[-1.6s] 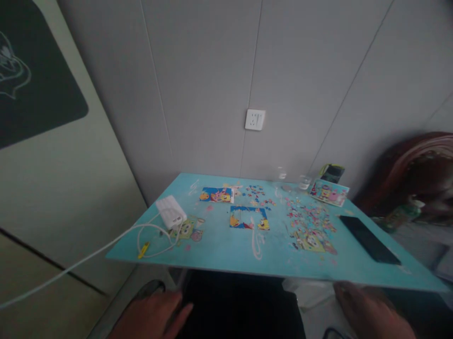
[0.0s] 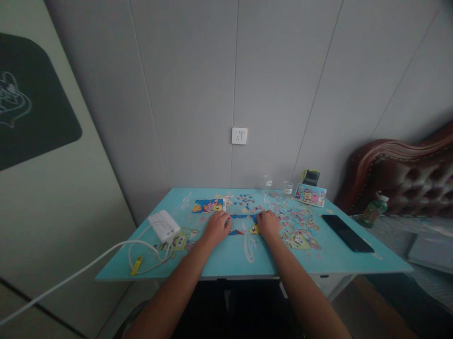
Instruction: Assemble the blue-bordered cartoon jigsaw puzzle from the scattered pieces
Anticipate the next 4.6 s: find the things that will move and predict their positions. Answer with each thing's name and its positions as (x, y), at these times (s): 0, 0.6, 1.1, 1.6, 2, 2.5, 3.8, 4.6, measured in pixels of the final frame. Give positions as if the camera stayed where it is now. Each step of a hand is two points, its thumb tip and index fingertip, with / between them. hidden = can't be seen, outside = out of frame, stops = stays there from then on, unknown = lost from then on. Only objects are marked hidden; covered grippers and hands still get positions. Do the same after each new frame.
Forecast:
blue jigsaw piece: hidden hidden (262, 202) (258, 205) (256, 206) (259, 213) (253, 218) (253, 216)
left hand: (234, 222)/(231, 218) (236, 227)/(234, 218) (235, 226)/(234, 216) (236, 222)/(235, 216) (232, 219)/(232, 214) (236, 225)/(235, 216) (239, 233)/(240, 219) (240, 233)/(239, 218)
right hand: (258, 217)/(262, 213) (257, 214)/(260, 211) (263, 205)/(264, 198) (258, 207)/(258, 202) (257, 210)/(257, 204) (257, 216)/(259, 213) (254, 218)/(255, 216) (253, 220)/(253, 216)

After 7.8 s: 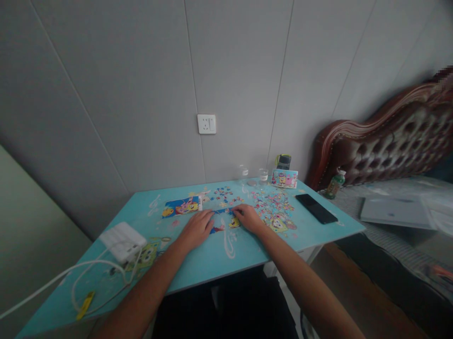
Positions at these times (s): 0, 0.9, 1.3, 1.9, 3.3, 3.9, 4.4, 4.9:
blue jigsaw piece: (231, 210) (224, 214) hidden hidden (224, 213) (223, 215) (223, 213) (223, 211)
left hand: (214, 223)/(215, 213) (222, 223)/(221, 215) (220, 221)/(220, 215) (221, 222)/(219, 216) (221, 221)/(220, 215) (222, 221)/(221, 214) (212, 214)/(211, 208) (214, 213)/(214, 213)
right hand: (232, 213)/(232, 208) (226, 215)/(225, 213) (234, 211)/(230, 208) (232, 216)/(229, 215) (228, 217)/(223, 214) (226, 219)/(224, 216) (237, 210)/(236, 209) (226, 214)/(225, 213)

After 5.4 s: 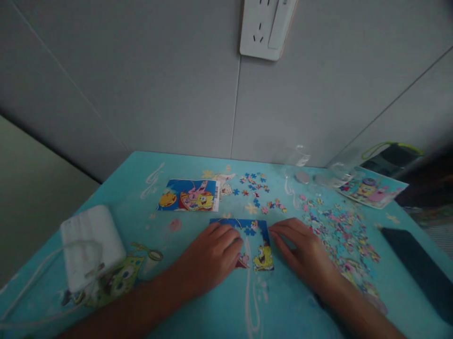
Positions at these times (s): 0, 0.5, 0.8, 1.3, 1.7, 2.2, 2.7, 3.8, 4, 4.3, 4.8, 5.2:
blue jigsaw piece: (251, 232) (251, 232) (251, 232) (251, 232) (252, 233) (252, 233) (252, 234) (273, 217) stops
left hand: (239, 252)/(244, 244) (249, 263)/(252, 243) (253, 267)/(253, 244) (249, 266)/(254, 244) (248, 261)/(253, 243) (249, 262)/(253, 242) (250, 261)/(255, 242) (251, 265)/(256, 244) (248, 262)/(250, 242) (237, 247)/(239, 236) (223, 248)/(233, 238) (221, 239)/(227, 230)
right hand: (276, 237)/(267, 234) (272, 238)/(264, 235) (271, 238)/(263, 237) (270, 238)/(262, 236) (261, 242)/(255, 234) (259, 240)/(255, 233) (259, 241)/(258, 236) (280, 222)/(276, 221) (279, 222)/(275, 222) (278, 223)/(275, 223) (281, 201)/(277, 199) (268, 189)/(266, 189)

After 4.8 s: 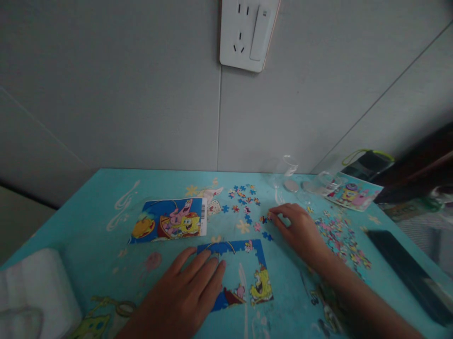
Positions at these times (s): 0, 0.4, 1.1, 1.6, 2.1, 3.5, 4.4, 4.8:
pink and blue patterned jigsaw piece: hidden hidden (248, 209) (246, 210) (246, 206) (247, 248) (249, 252) (248, 254)
left hand: (214, 286)/(225, 269) (210, 274)/(217, 261) (183, 259)/(198, 247) (186, 260)/(199, 248) (191, 260)/(202, 251) (237, 288)/(242, 261) (246, 287)/(254, 258) (243, 284)/(252, 259)
right hand: (273, 216)/(269, 213) (258, 203)/(257, 202) (262, 210)/(258, 209) (248, 211)/(247, 209) (249, 212)/(243, 203) (254, 255)/(246, 254) (258, 265)/(250, 268) (258, 268)/(253, 272)

